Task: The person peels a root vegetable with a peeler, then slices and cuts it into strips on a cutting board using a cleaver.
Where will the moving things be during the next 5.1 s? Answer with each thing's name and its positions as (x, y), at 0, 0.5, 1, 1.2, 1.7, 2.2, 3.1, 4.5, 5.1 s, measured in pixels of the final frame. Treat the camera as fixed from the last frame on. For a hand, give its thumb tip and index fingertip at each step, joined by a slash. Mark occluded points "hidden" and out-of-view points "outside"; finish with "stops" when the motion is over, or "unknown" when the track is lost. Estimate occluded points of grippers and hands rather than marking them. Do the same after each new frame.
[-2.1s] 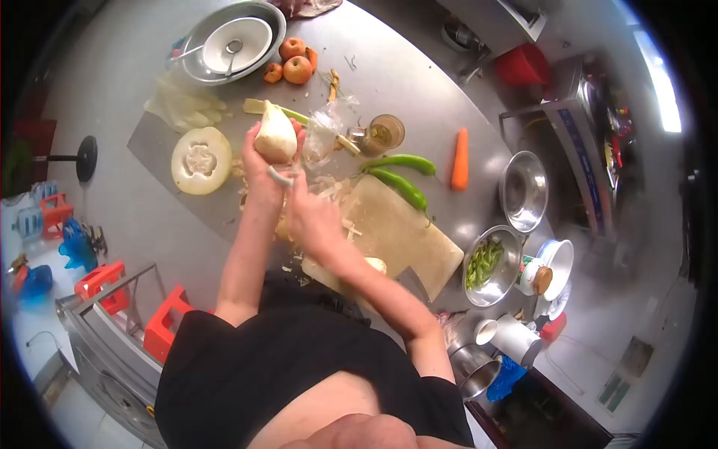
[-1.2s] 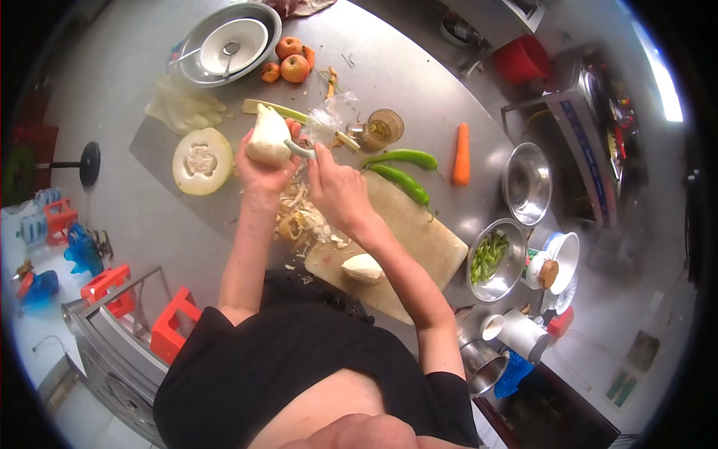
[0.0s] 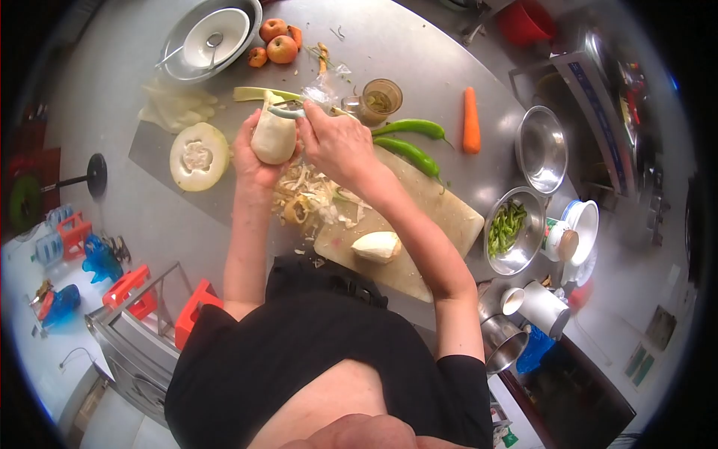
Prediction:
peeled bamboo shoot with pointed tip: (274, 132) (263, 130) (262, 130) (273, 141) (268, 139) (271, 139) (285, 145) (387, 226) (387, 226)
peeled bamboo shoot: (377, 247) (377, 247) (377, 247) (377, 247) (377, 247) (377, 247) (377, 247) (398, 249) (433, 260)
pale green peeler: (287, 111) (282, 155) (281, 159) (283, 120) (281, 126) (294, 142) (367, 178) (477, 291) (477, 291)
cleaver with red handle: (430, 252) (430, 252) (430, 252) hidden hidden hidden hidden (455, 268) (446, 277)
left hand: (255, 111)/(273, 107) (246, 118)/(263, 110) (240, 121)/(264, 114) (246, 120)/(273, 116) (249, 124)/(276, 113) (250, 126)/(275, 119) (282, 135)/(288, 130) (389, 268)/(399, 233) (433, 282)/(433, 266)
right hand: (303, 124)/(315, 111) (298, 167)/(303, 149) (292, 176)/(298, 159) (297, 128)/(302, 109) (296, 144)/(305, 119) (308, 156)/(317, 149) (389, 194)/(395, 175) (448, 295)/(450, 291) (449, 308)/(455, 299)

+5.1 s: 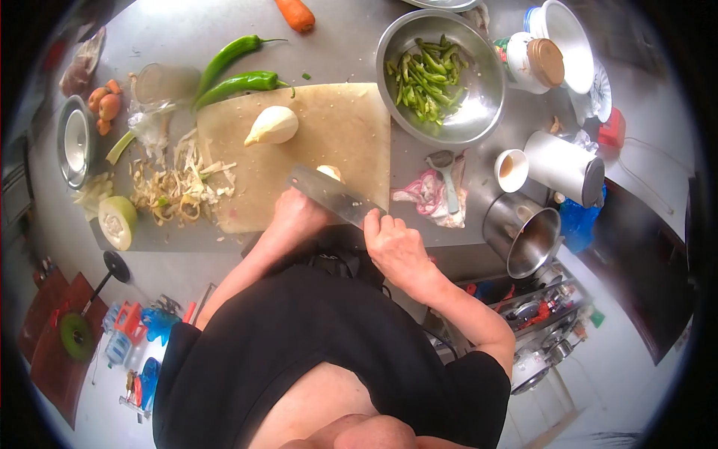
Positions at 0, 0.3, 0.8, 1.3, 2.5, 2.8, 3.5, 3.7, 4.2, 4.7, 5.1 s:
peeled bamboo shoot: (325, 177) (325, 191) (331, 186) (330, 194) (344, 208) (350, 198) (357, 205) (358, 203) (346, 211) (350, 203) (347, 211)
cleaver with red handle: (333, 196) (325, 174) (340, 201) (327, 200) (351, 198) (356, 215) (352, 212) (360, 222) (365, 200) (365, 219) (344, 182)
left hand: (338, 205)/(333, 184) (332, 210)/(316, 181) (338, 221)/(318, 187) (339, 217)/(323, 198) (347, 229)/(337, 196) (352, 230)/(341, 203) (363, 231)/(355, 206) (366, 227)/(361, 210) (351, 236)/(336, 195) (362, 227)/(338, 198) (354, 232)/(337, 195)
right hand: (375, 230)/(378, 214) (359, 203)/(361, 199) (388, 237)/(390, 232) (374, 228)/(376, 227) (397, 237)/(398, 232) (406, 245)/(404, 238) (404, 243)/(402, 235) (411, 250)/(410, 240) (407, 229)/(411, 227) (413, 251)/(414, 248) (386, 219)/(389, 214)

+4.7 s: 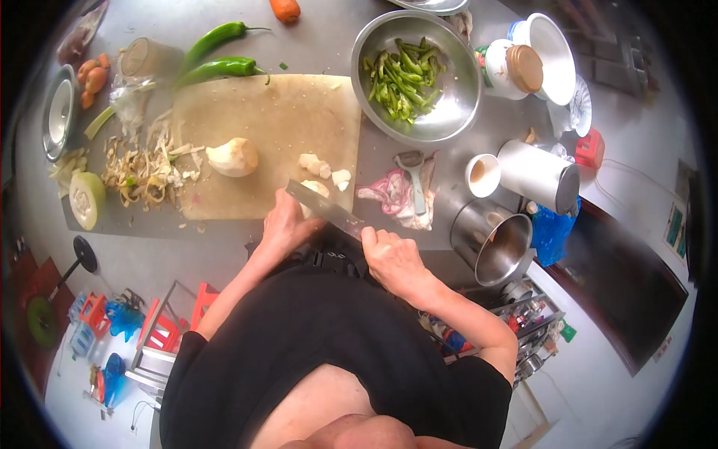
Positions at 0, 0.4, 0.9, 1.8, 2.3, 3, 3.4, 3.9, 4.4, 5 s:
cleaver with red handle: (326, 210) (308, 171) (322, 203) (323, 211) (311, 181) (309, 158) (321, 212) (315, 176) (315, 207) (308, 192)
left hand: (323, 219)/(301, 189) (316, 225)/(300, 185) (313, 208)/(290, 187) (325, 218)/(314, 193) (316, 228)/(300, 188) (307, 225)/(297, 185) (318, 220)/(306, 187) (317, 220)/(301, 184) (314, 223)/(304, 195) (325, 222)/(312, 198)
right hand: (375, 246)/(375, 243) (348, 212)/(351, 207) (369, 240)/(369, 236) (365, 242)/(375, 240) (356, 221)/(358, 216) (347, 204)/(349, 197) (378, 246)/(376, 236) (345, 205)/(348, 199) (360, 239)/(363, 239) (356, 225)/(356, 219)

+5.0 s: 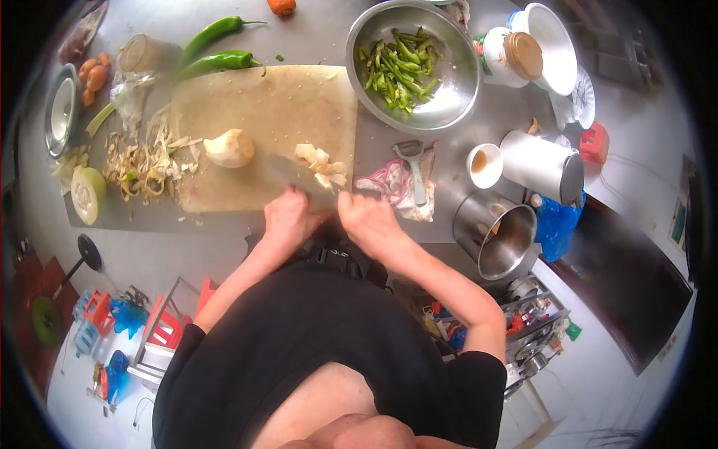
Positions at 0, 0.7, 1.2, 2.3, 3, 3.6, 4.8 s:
peeled bamboo shoot: (314, 195) (304, 178) hidden (298, 193) (301, 193) (297, 193) (284, 200)
cleaver with red handle: (304, 181) (321, 203) (290, 178) (300, 180) (314, 203) (304, 175) (280, 200)
left hand: (322, 212)/(308, 188) (305, 194)/(291, 172) (315, 198)/(299, 187) (309, 210)/(290, 179) (308, 206)/(293, 185) (299, 215)/(288, 176) (253, 177)/(287, 182)
right hand: (353, 214)/(353, 209) (367, 233)/(373, 228) (349, 207)/(348, 196) (343, 225)/(342, 214) (358, 244)/(358, 240) (345, 210)/(351, 207) (335, 231)/(339, 223)

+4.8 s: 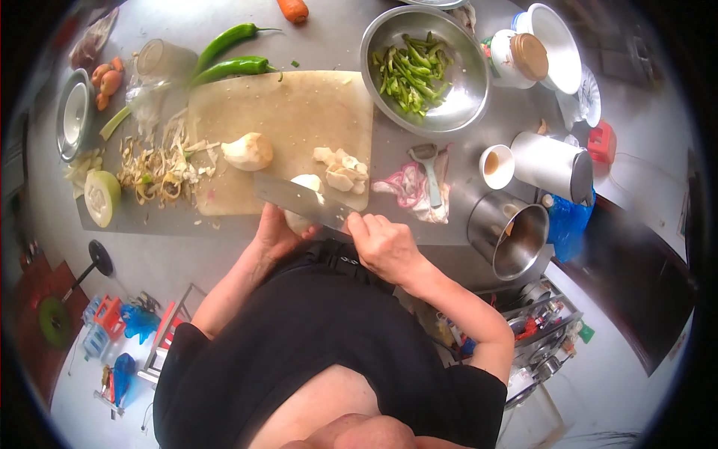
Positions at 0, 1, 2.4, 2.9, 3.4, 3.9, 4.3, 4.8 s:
peeled bamboo shoot: (303, 202) (314, 205) (300, 190) (303, 185) (300, 135) (323, 128) stops
cleaver with red handle: (301, 201) (318, 199) (362, 190) (320, 203) (393, 193) (386, 185) (356, 200) (261, 212)
bunch of bamboo shoot trimmings: (341, 169) (341, 169) (341, 169) (341, 169) (341, 169) (344, 173) (347, 179) (247, 178)
left hand: (273, 180)/(305, 185) (292, 178)/(319, 186) (306, 198)/(289, 192) (303, 211)/(287, 185) (311, 150)/(280, 127) (342, 188)/(309, 147) (360, 187)/(330, 150) (233, 196)/(214, 184)
right hand: (355, 231)/(359, 223) (365, 228)/(365, 216) (371, 215)/(374, 215) (360, 234)/(370, 229) (397, 213)/(400, 217) (389, 213)/(388, 220) (355, 217)/(360, 224) (268, 237)/(268, 229)

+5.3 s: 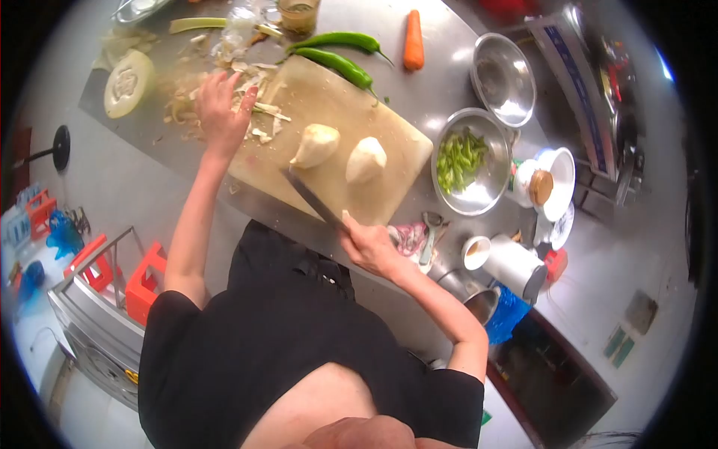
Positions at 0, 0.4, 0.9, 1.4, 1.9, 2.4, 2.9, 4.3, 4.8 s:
peeled bamboo shoot with pointed tip: (316, 146) (316, 146) (316, 146) (336, 150) (339, 163) (328, 167) (320, 164) (306, 164) (306, 170)
cleaver with red handle: (315, 200) (409, 240) (364, 214) (379, 190) (343, 186) (361, 193) (333, 184) (336, 181) (324, 175)
left hand: (255, 91)/(238, 74) (333, 218)/(343, 209) (243, 163)/(256, 150) (330, 165)/(338, 123) (330, 178)/(333, 149) (334, 185)/(324, 155) (313, 184)/(320, 156) (311, 189)/(320, 175) (312, 185)/(323, 172)
right hand: (343, 236)/(348, 233) (414, 260)/(416, 257) (389, 242)/(392, 242) (389, 227)/(396, 229) (371, 243)/(371, 218) (379, 237)/(383, 224) (363, 239)/(365, 228) (364, 235)/(366, 216) (350, 224)/(352, 209)

